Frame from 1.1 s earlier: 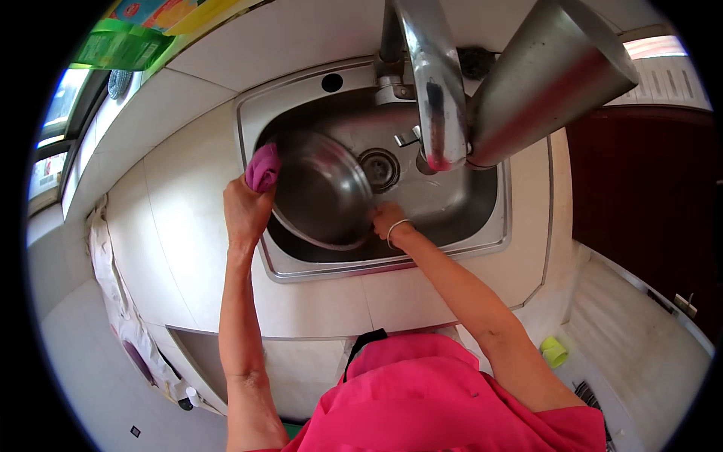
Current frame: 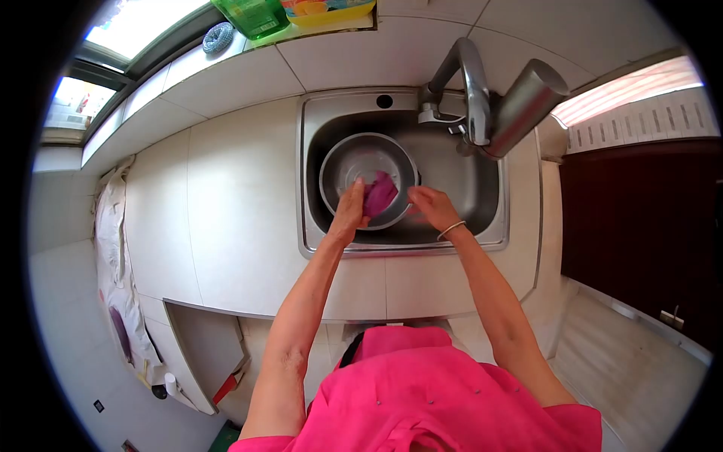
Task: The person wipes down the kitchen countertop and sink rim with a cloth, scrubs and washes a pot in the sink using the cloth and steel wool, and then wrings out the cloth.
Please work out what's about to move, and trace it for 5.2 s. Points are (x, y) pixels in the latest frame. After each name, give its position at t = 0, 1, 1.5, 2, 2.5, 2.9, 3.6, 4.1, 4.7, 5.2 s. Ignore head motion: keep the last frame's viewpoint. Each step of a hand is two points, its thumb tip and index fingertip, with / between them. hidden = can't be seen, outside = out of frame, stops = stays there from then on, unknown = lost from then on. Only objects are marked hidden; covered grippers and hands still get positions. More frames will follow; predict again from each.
purple cloth: (380, 194) (391, 251) (417, 271) (405, 268) (370, 312) (392, 297) (435, 308) (415, 327) (365, 274) (374, 324)
left hand: (359, 180)/(372, 193) (387, 240)/(392, 255) (381, 296)/(377, 272) (358, 265)/(366, 244) (348, 287)/(370, 253) (345, 297)/(380, 295) (421, 323)/(401, 254) (334, 248)/(327, 154) (315, 300)/(325, 288) (353, 315)/(379, 285)
right hand: (411, 197)/(413, 191) (409, 288)/(406, 243) (438, 234)/(430, 244) (451, 250)/(434, 244) (376, 369)/(339, 353) (364, 277)/(349, 293) (422, 270)/(383, 307) (398, 280)/(350, 310) (306, 340)/(261, 303) (371, 363)/(331, 311)

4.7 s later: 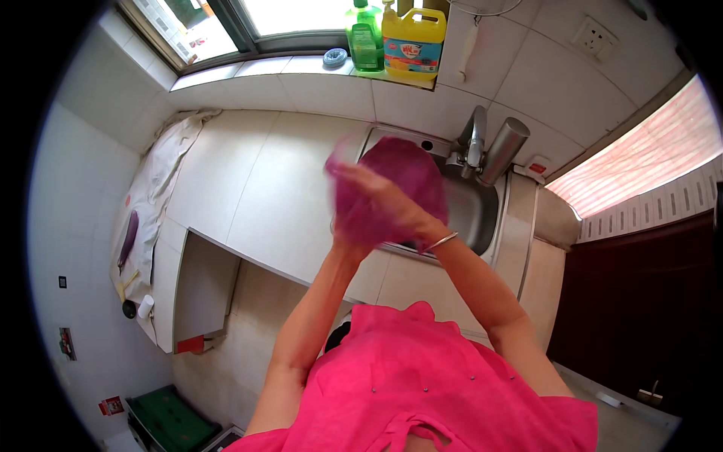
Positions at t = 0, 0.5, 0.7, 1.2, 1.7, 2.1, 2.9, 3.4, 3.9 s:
purple cloth: (387, 192) (382, 218) (375, 202) (437, 161) (489, 147) stops
left hand: (354, 197)/(364, 191) (380, 185)/(396, 178) (375, 170)/(393, 165) (410, 159)/(409, 148) (395, 193)/(399, 196) (354, 239)/(361, 239) (283, 391)/(289, 388) (291, 425)/(295, 421) (292, 430)/(296, 427)
right hand: (347, 197)/(337, 169) (390, 164)/(390, 131) (432, 158)/(422, 155) (487, 132)/(481, 135) (554, 175)/(549, 177) (644, 215)/(591, 252) unknown

